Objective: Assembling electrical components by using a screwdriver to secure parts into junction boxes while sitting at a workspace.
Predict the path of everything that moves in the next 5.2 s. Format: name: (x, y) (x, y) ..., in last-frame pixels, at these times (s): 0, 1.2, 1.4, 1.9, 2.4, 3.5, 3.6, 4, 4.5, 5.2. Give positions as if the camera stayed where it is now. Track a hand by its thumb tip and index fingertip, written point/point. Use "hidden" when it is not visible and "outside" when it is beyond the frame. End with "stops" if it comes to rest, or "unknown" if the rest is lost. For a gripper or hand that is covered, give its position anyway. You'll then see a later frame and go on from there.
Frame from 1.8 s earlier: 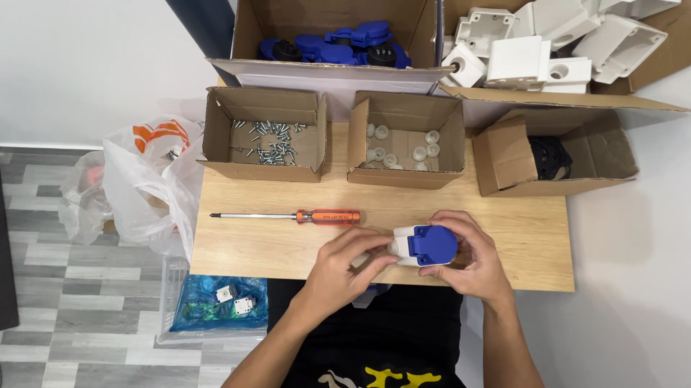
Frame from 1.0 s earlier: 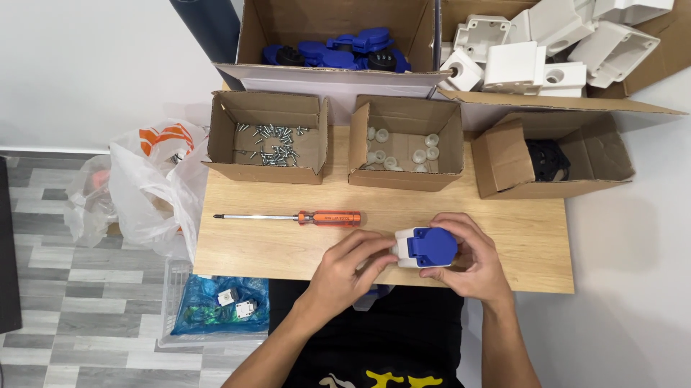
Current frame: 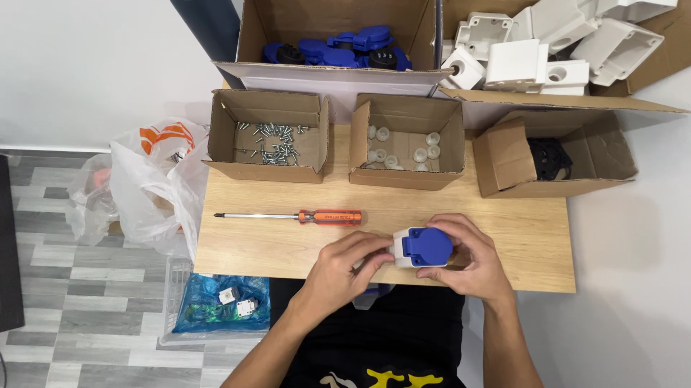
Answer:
orange-handled screwdriver: (302, 217) (302, 217) (302, 217) (302, 217) (302, 217) (154, 107) (173, 102) (196, 99) (118, 117) (289, 244)
small silver screw: hidden hidden hidden hidden hidden hidden hidden hidden (224, 106) (422, 249)
left hand: (393, 253)/(398, 242) (428, 262)/(428, 246) (429, 263)/(426, 247) (428, 269)/(419, 249) (396, 252)/(395, 206) (160, 100)/(86, 67) (180, 96)/(118, 64) (200, 93)/(160, 64) (82, 104)/outside (241, 255)/(180, 234)
right hand: (415, 273)/(429, 225) (412, 265)/(421, 218) (412, 262)/(421, 220) (410, 267)/(421, 216) (409, 266)/(424, 213) (409, 266)/(420, 217) (409, 265)/(421, 218) (409, 265)/(421, 217) (409, 264)/(419, 217) (430, 279)/(449, 256)

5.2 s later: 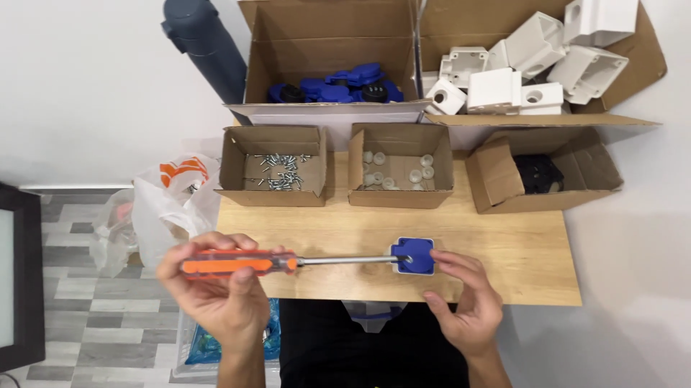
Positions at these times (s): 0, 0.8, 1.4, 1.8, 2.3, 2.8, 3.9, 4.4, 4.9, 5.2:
white junction box with blue lid: (413, 255) (413, 255) (413, 255) (413, 255) (413, 255) (413, 255) hidden (415, 259) (420, 270) (413, 257)
orange-handled screwdriver: (289, 261) (319, 280) (321, 278) (323, 279) (326, 279) (321, 285) (430, 273) (407, 301) (437, 309) (419, 310)
small silver screw: (409, 260) (425, 295) (426, 290) (427, 292) (425, 297) (424, 297) hidden (404, 303) (407, 322) (408, 332)
left hand: (244, 270)/(191, 251) (284, 278)/(240, 257) (285, 277)/(245, 257) (287, 275)/(247, 259) (291, 271)/(255, 251) (316, 291)/(243, 257) (438, 288)/(458, 243) (472, 254)/(433, 216) (478, 316)/(481, 246) (461, 260)/(452, 237)
right hand: (425, 291)/(442, 268) (416, 305)/(433, 299) (424, 296)/(428, 290) (419, 299)/(429, 296) (416, 302)/(426, 302) (416, 301)/(428, 301) (409, 267)/(422, 270) (399, 281)/(412, 236) (398, 283)/(410, 232) (399, 283)/(413, 228)

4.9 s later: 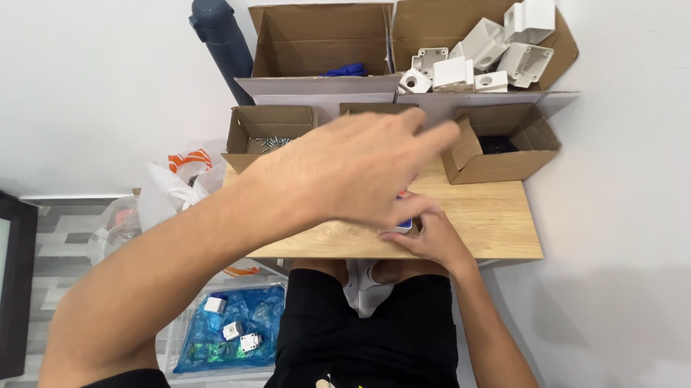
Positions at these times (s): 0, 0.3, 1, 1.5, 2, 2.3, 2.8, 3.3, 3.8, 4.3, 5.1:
orange-handled screwdriver: (402, 195) (390, 203) (394, 194) (410, 181) hidden hidden hidden (381, 210) (381, 196) (393, 185) (390, 187)
left hand: (433, 202)/(433, 151) (419, 160)/(411, 146) (434, 159)/(411, 140) (428, 188)/(437, 136) (409, 213)/(407, 197) (460, 172)/(416, 145) (393, 199)/(415, 178) (426, 172)/(420, 155) (455, 177)/(418, 114) (384, 181)/(405, 178) (383, 182)/(402, 186)
right hand: (381, 236)/(391, 195) (383, 239)/(393, 192) (382, 240)/(392, 193) (382, 238)/(394, 202) (394, 230)/(409, 219) (381, 236)/(396, 219) (387, 237)/(399, 206) (383, 238)/(395, 199) stops

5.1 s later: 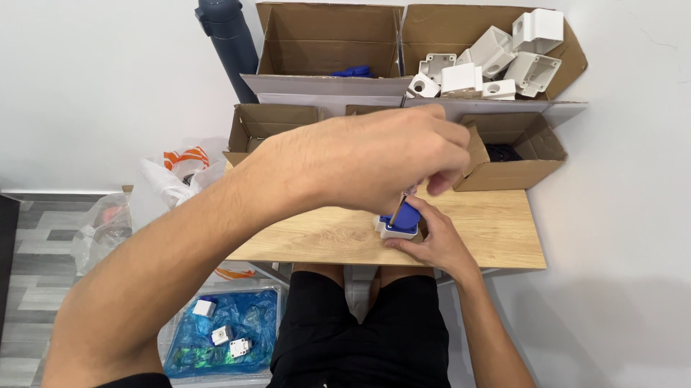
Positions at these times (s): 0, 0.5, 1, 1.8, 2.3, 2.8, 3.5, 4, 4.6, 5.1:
orange-handled screwdriver: (407, 193) (397, 196) (392, 217) (421, 149) (438, 139) (431, 174) (427, 177) (418, 172) (430, 180) (306, 80)
left hand: (399, 187)/(420, 193) (442, 158)/(423, 136) (466, 175)/(452, 149) (463, 127)/(444, 106) (435, 132)/(449, 134) (462, 98)/(470, 159) (500, 156)/(446, 182) (473, 168)/(464, 171) (409, 199)/(474, 141) (317, 81)/outside
right hand: (385, 245)/(400, 202) (386, 244)/(398, 197) (385, 242)/(395, 206) (387, 243)/(400, 196) (399, 237)/(408, 221) (389, 243)/(402, 198) (386, 248)/(397, 203) (385, 250)/(396, 203) (390, 240)/(396, 212) (388, 241)/(391, 201)

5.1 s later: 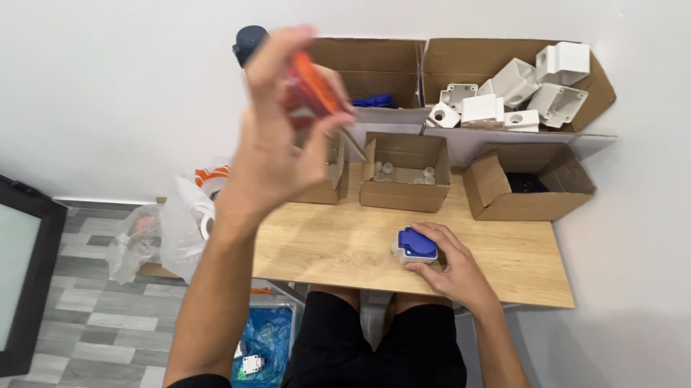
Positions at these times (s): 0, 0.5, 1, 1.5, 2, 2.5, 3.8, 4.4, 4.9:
orange-handled screwdriver: (333, 114) (299, 122) (286, 123) (267, 134) (329, 215) (363, 224) (360, 227) stops
small silver screw: hidden hidden (330, 147) (344, 144) (422, 231) (453, 240) stops
left hand: (343, 113)/(307, 41) (302, 126)/(293, 89) (290, 123)/(261, 90) (262, 130)/(201, 105) (321, 209)/(264, 185) (355, 219)/(307, 202) (352, 222)/(294, 200) stops
right hand: (407, 266)/(412, 226) (406, 265)/(410, 226) (408, 263)/(412, 223) (407, 264)/(412, 224) (432, 254)/(433, 224) (445, 250)/(451, 237) (443, 247)/(448, 241) (450, 246)/(451, 238) (442, 249)/(448, 242)

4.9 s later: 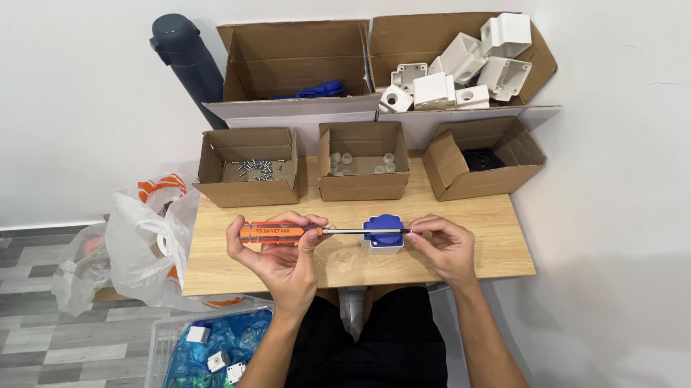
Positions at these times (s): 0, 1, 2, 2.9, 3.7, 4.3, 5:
orange-handled screwdriver: (318, 231) (292, 241) (371, 217) (384, 237) (383, 245) stops
small silver screw: (410, 230) (390, 225) hidden (378, 261) stops
left hand: (313, 227)/(240, 212) (287, 240)/(185, 239) (394, 241)/(354, 192) (333, 213)/(385, 232) (356, 231)/(389, 251) (366, 218)/(397, 219) (413, 223)/(392, 203)
right hand: (406, 235)/(411, 228) (379, 256)/(380, 217) (376, 264)/(390, 224) (375, 263)/(394, 232) (374, 263)/(407, 250) (375, 263)/(392, 223) (375, 264)/(391, 222)

